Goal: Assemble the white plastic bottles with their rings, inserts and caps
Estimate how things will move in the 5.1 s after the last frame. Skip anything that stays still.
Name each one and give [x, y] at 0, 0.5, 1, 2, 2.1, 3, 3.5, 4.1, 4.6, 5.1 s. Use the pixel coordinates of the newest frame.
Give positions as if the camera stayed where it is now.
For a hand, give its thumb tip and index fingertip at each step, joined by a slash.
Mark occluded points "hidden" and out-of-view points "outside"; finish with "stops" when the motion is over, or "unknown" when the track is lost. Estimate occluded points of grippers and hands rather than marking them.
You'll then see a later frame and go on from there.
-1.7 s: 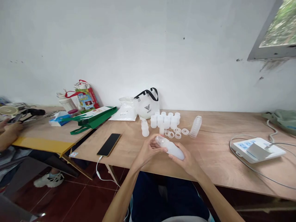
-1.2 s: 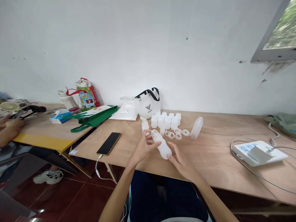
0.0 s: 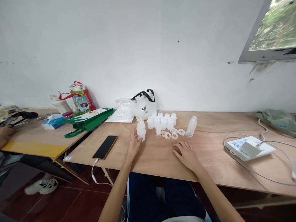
left hand: [142, 137]/[137, 128] [142, 138]/[139, 138] [156, 143]/[152, 148] unknown
right hand: [175, 150]/[174, 148] [174, 150]/[173, 146] [170, 154]/[170, 145] [173, 151]/[172, 144] unknown

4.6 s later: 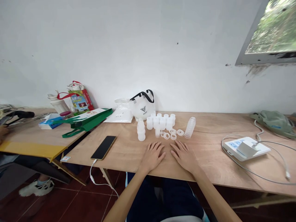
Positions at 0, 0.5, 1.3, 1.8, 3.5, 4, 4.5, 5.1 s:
white plastic bottle: [169, 124] [169, 124] [169, 124] [169, 124] hidden [172, 120] [175, 148] [174, 149]
white plastic bottle: [173, 119] [173, 119] [173, 119] [173, 119] hidden [174, 116] [172, 141] [172, 141]
white plastic screw ring: [173, 137] [173, 137] [173, 137] [173, 137] [165, 153] [165, 154] [165, 154] [165, 151]
white plastic screw ring: [166, 136] [166, 136] [166, 136] [166, 136] [162, 146] [162, 146] [163, 146] [164, 144]
left hand: [165, 153]/[165, 147] [165, 153]/[165, 147] [165, 153]/[165, 147] [168, 145]/[172, 137] [168, 156]/[164, 156] [169, 158]/[165, 156] [168, 159]/[166, 156] [168, 155]/[167, 154]
right hand: [172, 151]/[171, 145] [172, 152]/[171, 145] [172, 152]/[171, 145] [179, 148]/[175, 146] unknown

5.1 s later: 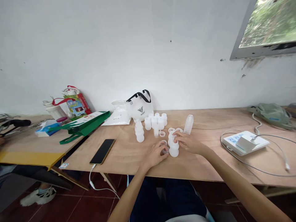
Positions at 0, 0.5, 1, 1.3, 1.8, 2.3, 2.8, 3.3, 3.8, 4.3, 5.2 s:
clear plastic dome cap: [190, 118] [190, 118] [190, 118] [190, 118] [192, 119] [204, 117] [186, 136] [187, 148] [186, 149] stops
clear plastic dome cap: hidden hidden hidden hidden [190, 122] [197, 118] [183, 138] [182, 141] stops
clear silicone nipple insert: hidden hidden hidden hidden [155, 127] [155, 127] [154, 125] [154, 141] [151, 143] [154, 156] [156, 152]
clear silicone nipple insert: hidden hidden hidden hidden [155, 129] [155, 128] [154, 127] [155, 143] [155, 145] stops
left hand: [168, 155]/[167, 154] [168, 156]/[167, 151] [159, 132]/[153, 125] [157, 129]/[157, 126] [157, 128]/[157, 125] [156, 128]/[157, 124] [156, 126]/[157, 122] [156, 142]/[157, 139] [155, 146]/[155, 142] [156, 159]/[155, 155] [150, 148]/[153, 145]
right hand: [180, 142]/[176, 145] [181, 140]/[177, 145] [187, 132]/[184, 125] [192, 125]/[195, 117] [187, 121]/[191, 116] [195, 121]/[206, 114] [182, 139]/[185, 135] [185, 152]/[188, 145] [188, 149]/[191, 140] [187, 149]/[188, 145] [192, 147]/[187, 142]

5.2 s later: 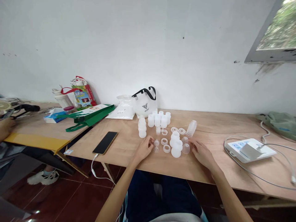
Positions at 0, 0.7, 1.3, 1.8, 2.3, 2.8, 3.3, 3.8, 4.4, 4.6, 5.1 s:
left hand: [152, 144]/[154, 142] [151, 145]/[155, 143] [152, 143]/[155, 141] [152, 144]/[156, 141] [152, 143]/[155, 141] [151, 143]/[154, 143] [157, 150]/[156, 149] [158, 147]/[158, 146] [161, 147]/[162, 145] [159, 143]/[161, 144] [160, 143]/[162, 145]
right hand: [194, 148]/[188, 143] [191, 148]/[187, 143] [191, 148]/[187, 144] [191, 148]/[187, 144] [192, 145]/[191, 137] [174, 156]/[171, 158] [170, 154]/[167, 147] [165, 156]/[165, 150] [163, 155]/[167, 153] [163, 154]/[165, 152] [166, 146]/[161, 150]

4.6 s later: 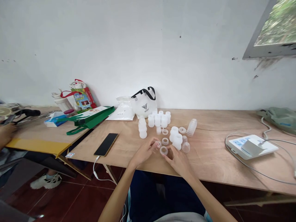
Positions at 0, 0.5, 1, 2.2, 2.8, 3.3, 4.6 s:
clear silicone nipple insert: [158, 144] [159, 144] [163, 146] [165, 149] [166, 150] [168, 151] [166, 148]
left hand: [160, 143]/[161, 143] [161, 143]/[163, 145] [164, 145]/[164, 146] [168, 146]/[164, 152] [168, 147]/[164, 152] [169, 149]/[167, 156] [165, 146]/[165, 151]
right hand: [164, 154]/[166, 152] [166, 146]/[162, 150] [168, 145]/[163, 153] [167, 149]/[168, 149] [167, 148]/[168, 150] [167, 149]/[172, 152] [167, 148]/[168, 145]

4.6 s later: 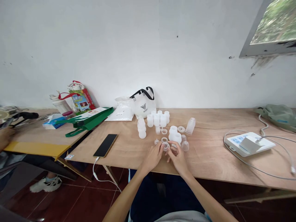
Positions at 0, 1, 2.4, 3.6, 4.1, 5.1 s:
white plastic bottle: [177, 139] [177, 139] [177, 139] [177, 139] [177, 139] [174, 148]
white plastic screw ring: [166, 147] [163, 147] [163, 146] [166, 143] [157, 136] [159, 141]
clear silicone nipple insert: [166, 147] [163, 147] [162, 145] [166, 144] [157, 138] [158, 142]
left hand: [164, 146]/[164, 150] [163, 144]/[162, 150] [163, 142]/[163, 149] [167, 146]/[169, 140] [159, 138]/[156, 133] [167, 144]/[163, 140]
right hand: [166, 148]/[167, 144] [164, 150]/[163, 145] [164, 151]/[163, 144] [172, 149]/[165, 143] [178, 141]/[181, 129] [170, 151]/[170, 143]

